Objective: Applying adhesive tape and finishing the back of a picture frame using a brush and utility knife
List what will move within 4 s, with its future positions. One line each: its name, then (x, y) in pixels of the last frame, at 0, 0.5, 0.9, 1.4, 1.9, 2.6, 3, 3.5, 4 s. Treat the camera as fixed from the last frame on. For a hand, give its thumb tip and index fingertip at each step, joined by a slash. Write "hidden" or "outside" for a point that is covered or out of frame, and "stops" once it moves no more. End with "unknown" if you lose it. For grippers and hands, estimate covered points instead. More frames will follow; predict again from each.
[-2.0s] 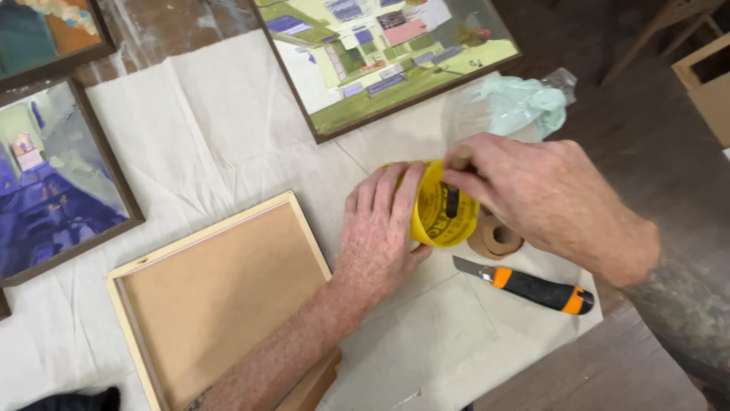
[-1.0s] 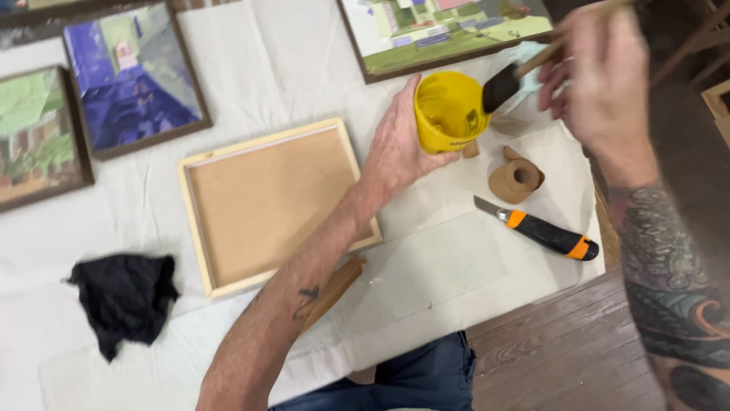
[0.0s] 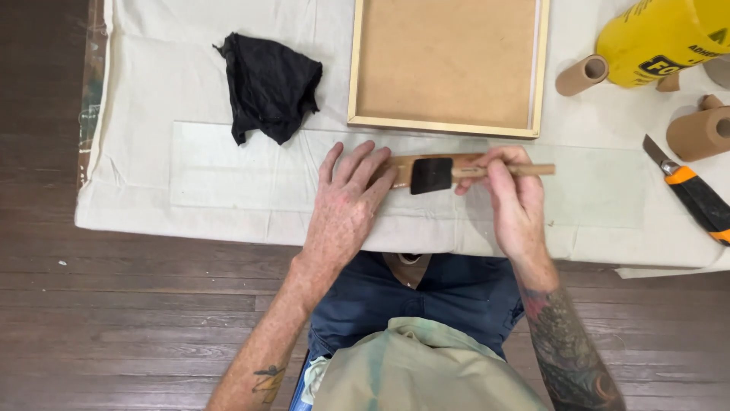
black foam brush with wooden handle: (470, 172) (445, 169) (433, 168) (496, 180) (582, 187) (435, 169) (559, 181) (543, 158) (408, 166)
strip of brown paper tape: (439, 169) (434, 172) (430, 174) (424, 176) (431, 179) stops
left hand: (387, 181)/(394, 173) (371, 183)/(379, 176) (368, 181)/(373, 172) (369, 181)/(376, 174) (367, 178)/(377, 172) (364, 174)/(367, 173) (371, 174)/(374, 169) (370, 185)/(372, 173) (488, 241)/(461, 200)
right hand: (495, 160)/(479, 161) (461, 164)/(451, 161) (434, 167)/(427, 160) (501, 178)/(495, 172) (585, 185)/(580, 183) (432, 174)/(432, 167) (561, 181)/(557, 184) (537, 155)/(528, 150) (395, 174)/(420, 167)

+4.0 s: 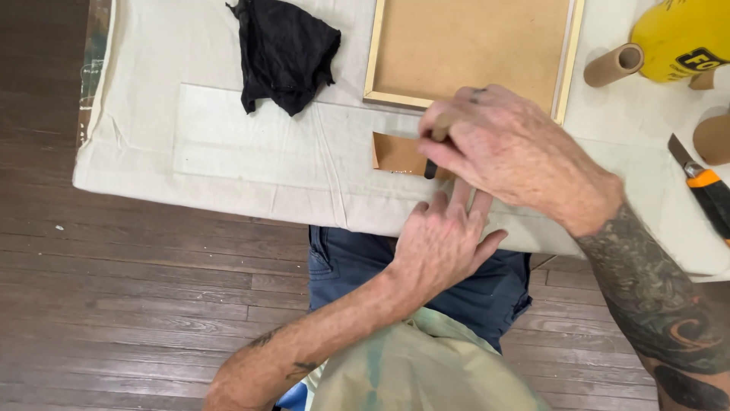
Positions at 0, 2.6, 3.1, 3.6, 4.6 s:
black foam brush with wooden handle: (437, 143) hidden outside stops
strip of brown paper tape: (445, 162) (485, 163) (505, 165) (513, 177) (514, 108)
left hand: (504, 231)/(480, 187) (477, 204)/(485, 188) (487, 192)/(488, 193) (473, 198)/(470, 181) (420, 161)/(409, 111)

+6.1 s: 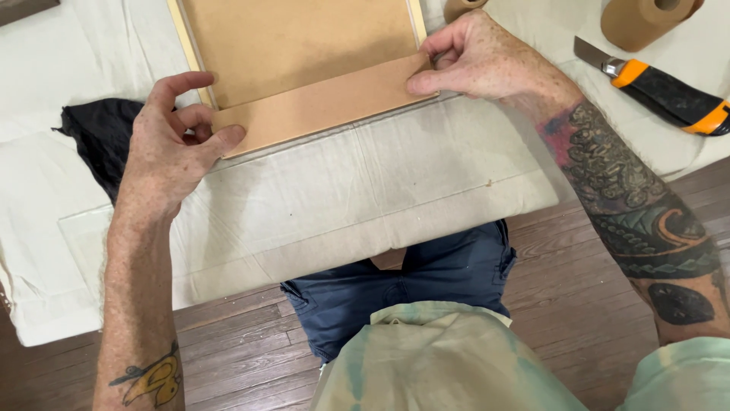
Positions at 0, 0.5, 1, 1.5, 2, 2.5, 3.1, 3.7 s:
right hand: (410, 89)/(402, 81) (410, 91)/(404, 85) (410, 93)/(409, 88) (411, 95)/(422, 91) (449, 93)/(460, 60) (437, 90)/(459, 62) (438, 84)/(472, 65) (446, 89)/(475, 71)

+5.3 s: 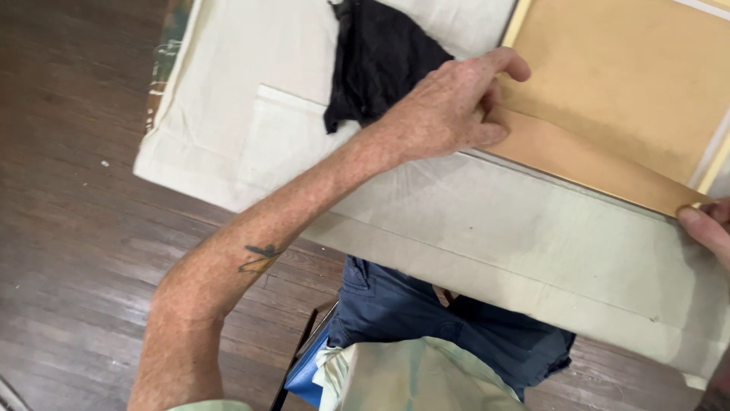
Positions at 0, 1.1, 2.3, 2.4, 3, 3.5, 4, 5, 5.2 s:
strip of brown paper tape: (593, 162) (559, 159) (543, 158) (536, 155) (535, 160) (535, 160) (535, 160) (561, 156) (565, 157)
left hand: (491, 133)/(521, 83) (499, 133)/(533, 82) (523, 194)/(542, 155) (498, 181)/(510, 141) unknown
right hand: (687, 210)/(711, 221) (683, 211)/outside (560, 219)/(559, 185) (604, 241)/(615, 208) unknown

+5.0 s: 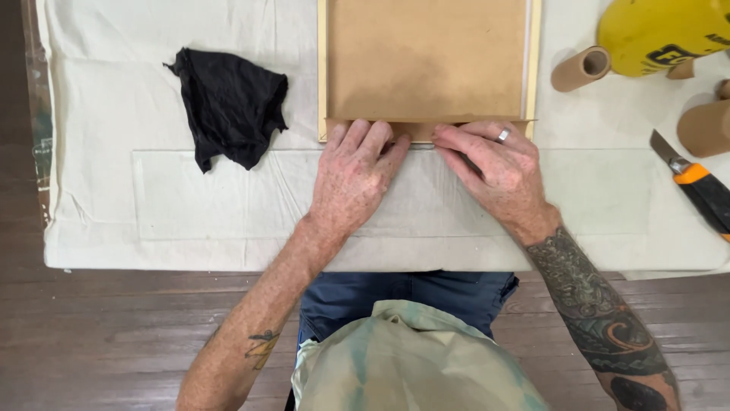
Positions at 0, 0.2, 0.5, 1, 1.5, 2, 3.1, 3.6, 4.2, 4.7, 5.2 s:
left hand: (404, 140)/(402, 148) (404, 138)/(401, 147) (401, 138)/(399, 147) (399, 145)/(403, 143) (391, 215)/(377, 176) (378, 277)/(370, 251) outside/(519, 375) (353, 370)/(390, 238) (444, 280)/(449, 243) (332, 142)/(330, 137) (328, 140)/(330, 140)
right hand: (438, 138)/(436, 130) (437, 138)/(436, 134) (436, 136)/(435, 136) (450, 149)/(437, 138) (555, 212)/(569, 176) (536, 285)/(527, 266) (657, 392)/(565, 301) (362, 347)/(399, 279) (510, 177)/(511, 170) (501, 146)/(505, 131) (488, 139)/(490, 128)

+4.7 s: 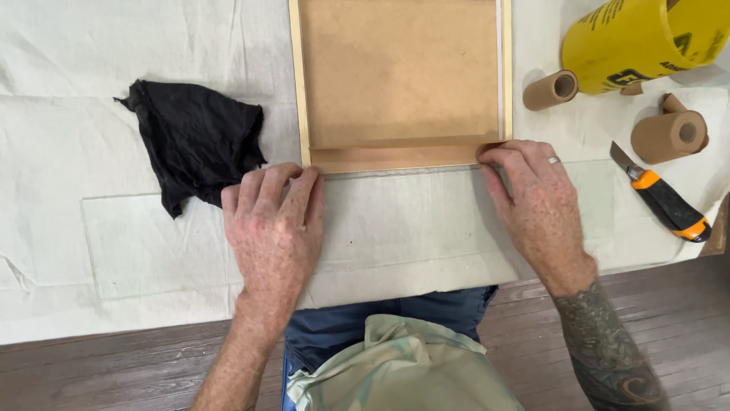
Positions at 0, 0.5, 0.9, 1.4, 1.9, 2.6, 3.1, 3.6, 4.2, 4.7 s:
left hand: (315, 177)/(314, 173) (312, 175)/(314, 176) (303, 170)/(308, 182) (305, 173)/(294, 184) (312, 179)/(300, 170) (311, 174)/(313, 170) (311, 175)/(302, 179) (312, 172)/(304, 174) (318, 174)/(309, 174) (317, 170)/(307, 182)
right hand: (484, 168)/(487, 154) (472, 163)/(474, 153) (403, 177)/(403, 157) (358, 182)/(344, 160) (333, 189)/(323, 167) (476, 180)/(488, 160) (389, 176)/(383, 163) (351, 177)/(351, 167) (352, 179)/(353, 165) (458, 180)/(462, 165)

